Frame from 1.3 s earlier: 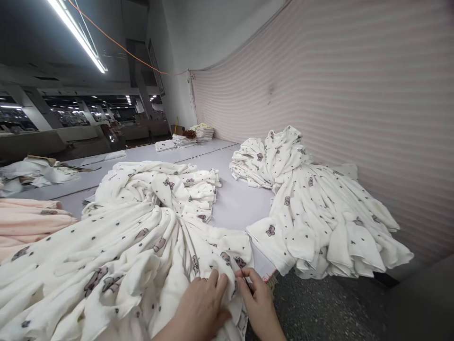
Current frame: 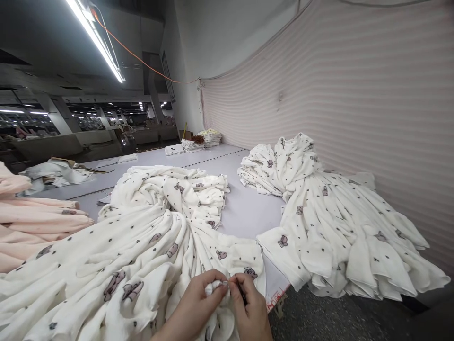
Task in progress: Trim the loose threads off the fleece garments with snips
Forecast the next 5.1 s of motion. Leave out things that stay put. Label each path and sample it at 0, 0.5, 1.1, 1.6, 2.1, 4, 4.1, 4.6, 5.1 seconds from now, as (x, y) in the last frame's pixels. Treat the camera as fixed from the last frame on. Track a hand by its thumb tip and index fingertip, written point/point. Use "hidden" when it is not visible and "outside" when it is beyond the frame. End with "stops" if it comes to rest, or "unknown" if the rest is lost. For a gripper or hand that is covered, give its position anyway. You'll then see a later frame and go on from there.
black thread snips: (241, 291) (239, 294) (240, 284) (244, 311) (240, 319) (262, 263) (257, 268) (246, 277) (238, 283)
white bear-print fleece garment: (223, 289) (219, 288) (221, 288) (219, 299) (220, 307) (213, 295) (227, 288) (225, 277) (216, 279)
left hand: (227, 284)/(230, 285) (223, 282)/(224, 282) (221, 283)/(224, 280) (202, 312)/(214, 311) (204, 324)/(214, 329) (201, 262)/(200, 262) (227, 278)/(226, 269) (214, 282)/(221, 278) (212, 270)/(213, 275)
right hand: (234, 282)/(231, 284) (227, 287)/(223, 284) (232, 283)/(229, 278) (230, 312)/(232, 313) (233, 318)/(225, 312) (255, 258)/(253, 258) (247, 264)/(243, 263) (238, 271)/(236, 268) (225, 272)/(222, 267)

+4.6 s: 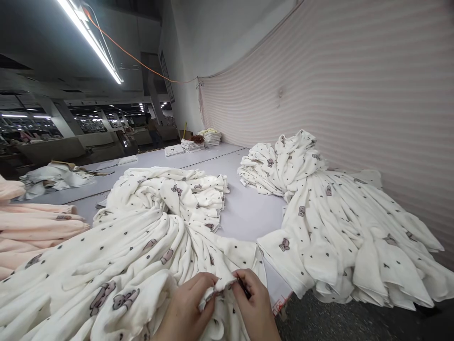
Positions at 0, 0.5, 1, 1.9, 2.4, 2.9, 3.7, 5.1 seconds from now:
black thread snips: (244, 288) (234, 297) (230, 287) (226, 295) (240, 294) (255, 261) (240, 282) (224, 278)
white bear-print fleece garment: (221, 289) (211, 292) (206, 294) (206, 297) (207, 303) (170, 299) (214, 284) (201, 284)
left hand: (209, 294)/(217, 290) (207, 282)/(208, 287) (208, 292)/(213, 287) (204, 289)/(209, 286) (187, 296)/(188, 300) (135, 252)/(144, 255) (200, 283)/(209, 278) (210, 276)/(212, 279)
right hand: (236, 282)/(234, 278) (220, 284)/(218, 278) (218, 277)/(219, 284) (212, 292)/(210, 289) (224, 290)/(228, 294) (251, 259)/(250, 258) (241, 288)/(232, 266) (215, 268)/(215, 276)

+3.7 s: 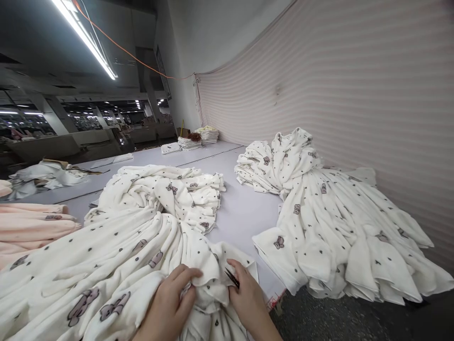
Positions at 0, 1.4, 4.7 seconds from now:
black thread snips: (233, 279) (216, 276) (218, 273)
white bear-print fleece garment: (207, 282) (193, 282) hidden
left hand: (192, 282)/(202, 277) (202, 275)/(204, 277) outside
right hand: (235, 285)/(226, 264) (208, 266)/(208, 274) (214, 264)/(211, 262)

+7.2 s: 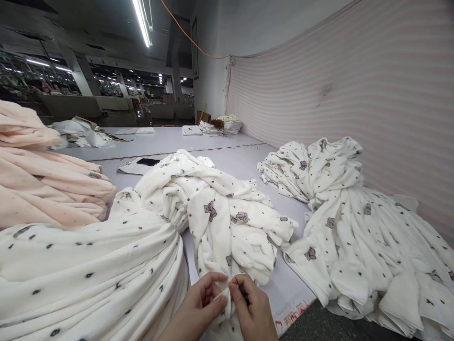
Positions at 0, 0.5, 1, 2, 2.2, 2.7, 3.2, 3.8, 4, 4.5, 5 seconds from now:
black thread snips: (245, 296) (244, 300) (270, 285) (255, 292) (260, 290) (260, 279) (258, 296) (250, 290) (246, 287) (248, 284) (244, 281)
white bear-print fleece garment: (220, 263) (219, 262) (222, 260) (219, 249) (222, 250) (221, 254) (217, 255) (215, 254) stops
left hand: (230, 293)/(228, 292) (231, 288)/(227, 293) (212, 270)/(211, 276) (226, 270)/(219, 278) (221, 274)/(216, 284) (228, 284)/(233, 287) (224, 289)/(236, 288) (230, 269)/(230, 280) (229, 274)/(232, 282) (229, 273)/(227, 276) (231, 274)/(229, 279)
right hand: (232, 284)/(229, 293) (232, 297)/(227, 292) (254, 275)/(257, 268) (242, 295)/(242, 275) (248, 281)/(244, 282) (252, 278)/(252, 275) (249, 293)/(243, 291) (239, 277)/(237, 273) (236, 278)/(232, 281) (237, 277)/(235, 276) (235, 276)/(231, 279)

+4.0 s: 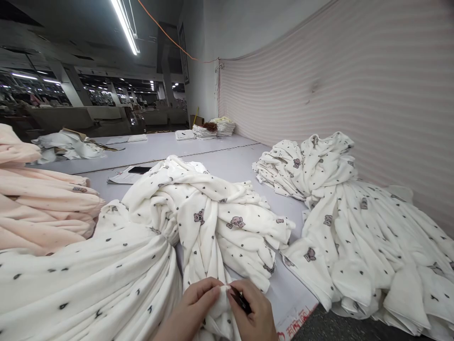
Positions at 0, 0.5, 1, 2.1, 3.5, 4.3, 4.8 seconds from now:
black thread snips: (241, 300) (243, 297) (239, 293) (255, 277) (246, 310) (254, 285) (246, 297)
left hand: (223, 288)/(226, 296) (223, 286)/(221, 289) (225, 288)/(223, 292) (237, 313)/(231, 294) (216, 298)/(211, 308) (230, 289)/(230, 301) (232, 291)/(231, 288)
right hand: (230, 291)/(226, 294) (231, 291)/(230, 289) (230, 289)/(226, 292) (245, 274)/(241, 280) (242, 305)/(237, 282) (248, 281)/(245, 282) (238, 284)/(231, 289)

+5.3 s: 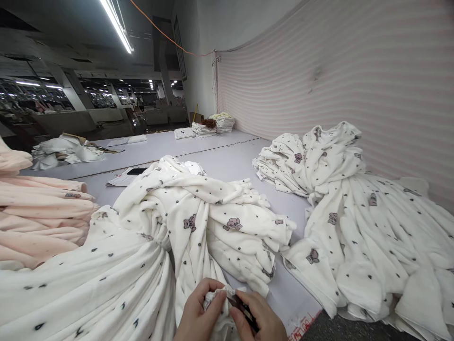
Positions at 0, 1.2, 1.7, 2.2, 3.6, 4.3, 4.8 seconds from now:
black thread snips: (244, 311) (268, 300) (273, 295) (257, 291) (255, 279) stops
white bear-print fleece garment: (197, 270) (195, 278) (188, 266) stops
white bear-print fleece garment: hidden (239, 257) (242, 260) (238, 267) stops
left hand: (226, 288)/(225, 295) (211, 323)/(216, 327) unknown
right hand: (234, 306)/(232, 292) (253, 294)/(251, 299) (262, 288)/(258, 291) (252, 288)/(245, 279) (244, 267)/(242, 273) (241, 273)/(237, 280) (245, 268)/(246, 280)

